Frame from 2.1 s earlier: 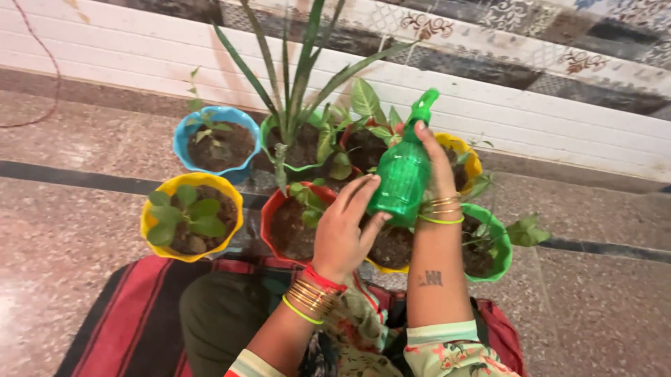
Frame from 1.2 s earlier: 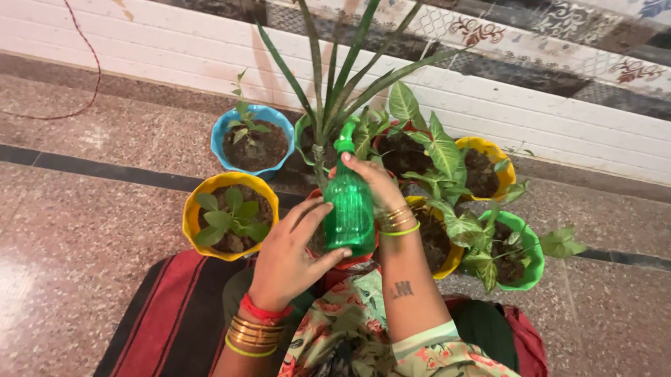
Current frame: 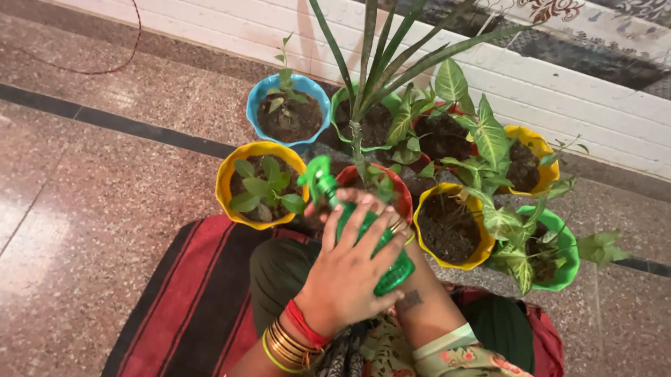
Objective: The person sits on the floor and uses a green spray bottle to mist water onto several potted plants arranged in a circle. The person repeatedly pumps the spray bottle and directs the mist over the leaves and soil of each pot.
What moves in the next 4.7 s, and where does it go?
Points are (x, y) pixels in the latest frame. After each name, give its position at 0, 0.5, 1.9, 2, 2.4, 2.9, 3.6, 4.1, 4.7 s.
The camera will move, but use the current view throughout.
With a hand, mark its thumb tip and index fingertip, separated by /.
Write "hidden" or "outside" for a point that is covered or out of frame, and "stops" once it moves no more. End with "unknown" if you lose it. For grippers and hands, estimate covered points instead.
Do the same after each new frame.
green spray bottle: (362, 230) (420, 250) (417, 286) (430, 293) (642, 333) (587, 322) (540, 318) (424, 274) (451, 193)
left hand: (396, 297)/(402, 236) (415, 321)/(450, 279) (387, 313)/(416, 268) (403, 329)/(429, 274) outside/(646, 295) (565, 359)/(596, 309) (465, 319)/(520, 298) (393, 313)/(412, 253) (423, 242)/(423, 187)
right hand: (346, 184)/(321, 185) (431, 199)/(388, 176) (445, 262)/(425, 256) (465, 273)/(449, 255) outside (627, 299)/(587, 282) (577, 316)/(593, 271) (445, 238)/(438, 238) (476, 149)/(456, 149)

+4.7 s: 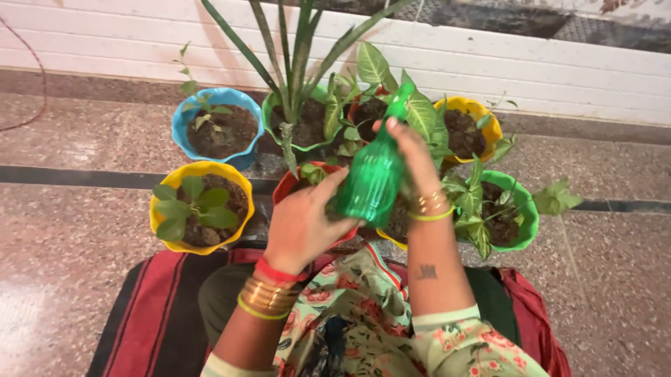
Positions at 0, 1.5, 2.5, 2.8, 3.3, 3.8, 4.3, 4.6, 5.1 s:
green spray bottle: (377, 171) (264, 145) (290, 231) (334, 225) (363, 258) (348, 265) (402, 292) (537, 274) (537, 275)
left hand: (357, 224)/(344, 170) (277, 201)/(228, 151) (331, 275)/(324, 230) (342, 293)/(345, 240) (359, 310)/(373, 251) (324, 296)/(337, 252) (369, 352)/(399, 263) (508, 334)/(526, 244) (517, 322)/(530, 255)
right hand: (392, 124)/(379, 128) (245, 98)/(247, 103) (263, 192)/(246, 207) (331, 172)/(300, 168) (364, 213)/(345, 223) (372, 233)/(362, 234) (437, 272)/(428, 237) (592, 245)/(554, 223) (565, 242)/(534, 232)

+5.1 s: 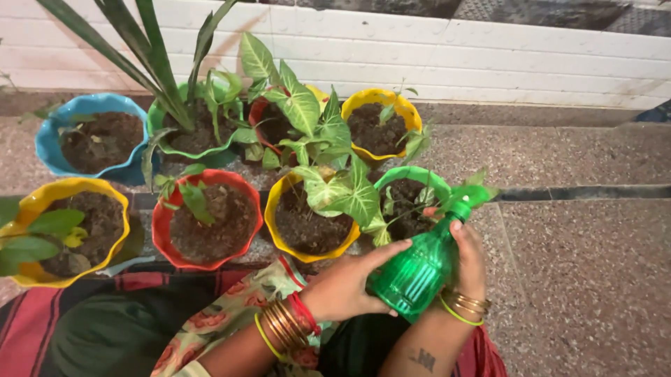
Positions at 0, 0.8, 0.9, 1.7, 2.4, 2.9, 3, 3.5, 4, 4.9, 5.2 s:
green spray bottle: (424, 262) (399, 166) (392, 167) (254, 137) (146, 145) (77, 136) (36, 136) (18, 165) (79, 241) (226, 261) (235, 293)
left hand: (394, 318)/(407, 241) (385, 212)/(373, 156) (374, 215)/(362, 158) (248, 190)/(212, 145) (141, 194)/(88, 155) (77, 198)/(9, 154) (42, 196)/outside (31, 224)/outside (90, 293)/(1, 225) (209, 328)/(194, 242) (212, 351)/(216, 266)
right hand: (456, 223)/(432, 214) (421, 117)/(405, 127) (409, 119)/(392, 124) (248, 91)/(260, 109) (133, 95)/(145, 120) (60, 84)/(74, 107) (16, 78)/(28, 103) outside/(6, 127) (52, 201)/(60, 220) (230, 207)/(217, 220) (253, 236)/(232, 242)

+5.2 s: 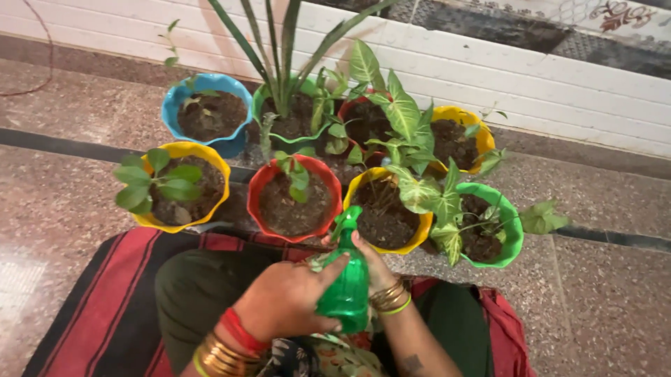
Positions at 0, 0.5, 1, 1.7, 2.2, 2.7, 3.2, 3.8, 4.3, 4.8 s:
green spray bottle: (345, 279) (334, 272) (421, 268) (521, 268) (535, 213) (484, 171) (380, 133) (309, 128) (274, 134) (216, 136)
left hand: (336, 325)/(346, 252) (302, 310)/(324, 245) (364, 305)/(397, 240) (497, 299)/(508, 248) (510, 250)/(513, 194) (466, 211)/(456, 157) (372, 175)/(349, 138) (304, 172)/(274, 126) (266, 179)/(238, 134) (230, 184)/(179, 144)
right hand: (355, 231)/(331, 232) (359, 236)/(343, 236) (452, 260)/(476, 211) (563, 244)/(529, 237) (577, 175)/(537, 169) (512, 122)/(485, 129) (388, 87)/(383, 103) (317, 79)/(302, 97) (277, 84)/(271, 102) (197, 86)/(199, 107)

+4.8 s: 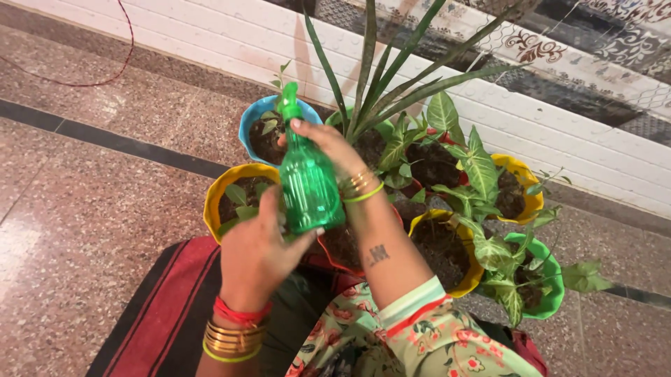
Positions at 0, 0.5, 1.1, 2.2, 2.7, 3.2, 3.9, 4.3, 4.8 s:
green spray bottle: (306, 176) (321, 252) (352, 279) (394, 319) (488, 344) (571, 354) (602, 269) (573, 247) (462, 226)
left hand: (319, 231)/(279, 185) (332, 300)/(296, 241) (342, 350)/(324, 277) (373, 344)/(401, 304) (425, 362)/(462, 298) outside/(572, 340) (612, 305)/(610, 255) (564, 294)/(559, 239) (454, 276)/(450, 213)
right hand: (293, 123)/(285, 138) (310, 202)/(296, 209) (352, 224)/(338, 207) (423, 296)/(410, 286) (523, 350)/(537, 304) (603, 326)/(564, 311) (625, 232)/(586, 229) (601, 205)/(569, 203) (477, 180)/(458, 185)

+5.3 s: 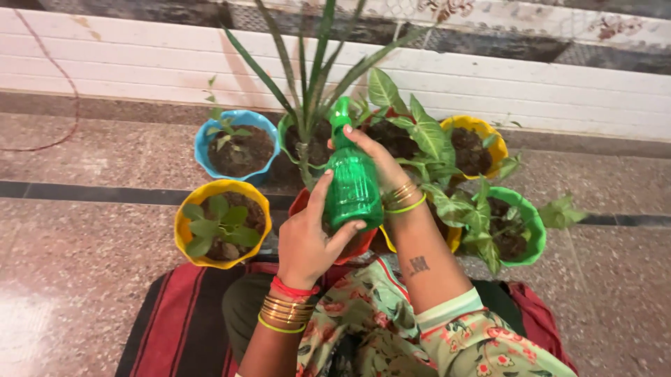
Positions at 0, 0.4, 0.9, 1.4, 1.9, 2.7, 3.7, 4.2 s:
green spray bottle: (351, 180) (300, 179) (241, 194) (291, 242) (326, 258) (440, 297) (527, 287) (551, 282)
left hand: (363, 224)/(327, 168) (301, 232)/(271, 178) (256, 241)/(211, 191) (312, 284)/(269, 228) (338, 319)/(307, 248) (425, 356)/(441, 287) (508, 328)/(534, 264) (524, 319)/(557, 255)
right hand: (348, 129)/(335, 143) (296, 136)/(289, 141) (233, 151)/(226, 163) (274, 201)/(255, 210) (318, 209)/(298, 205) (453, 261)/(430, 233) (541, 254)/(522, 245) (575, 242)/(555, 224)

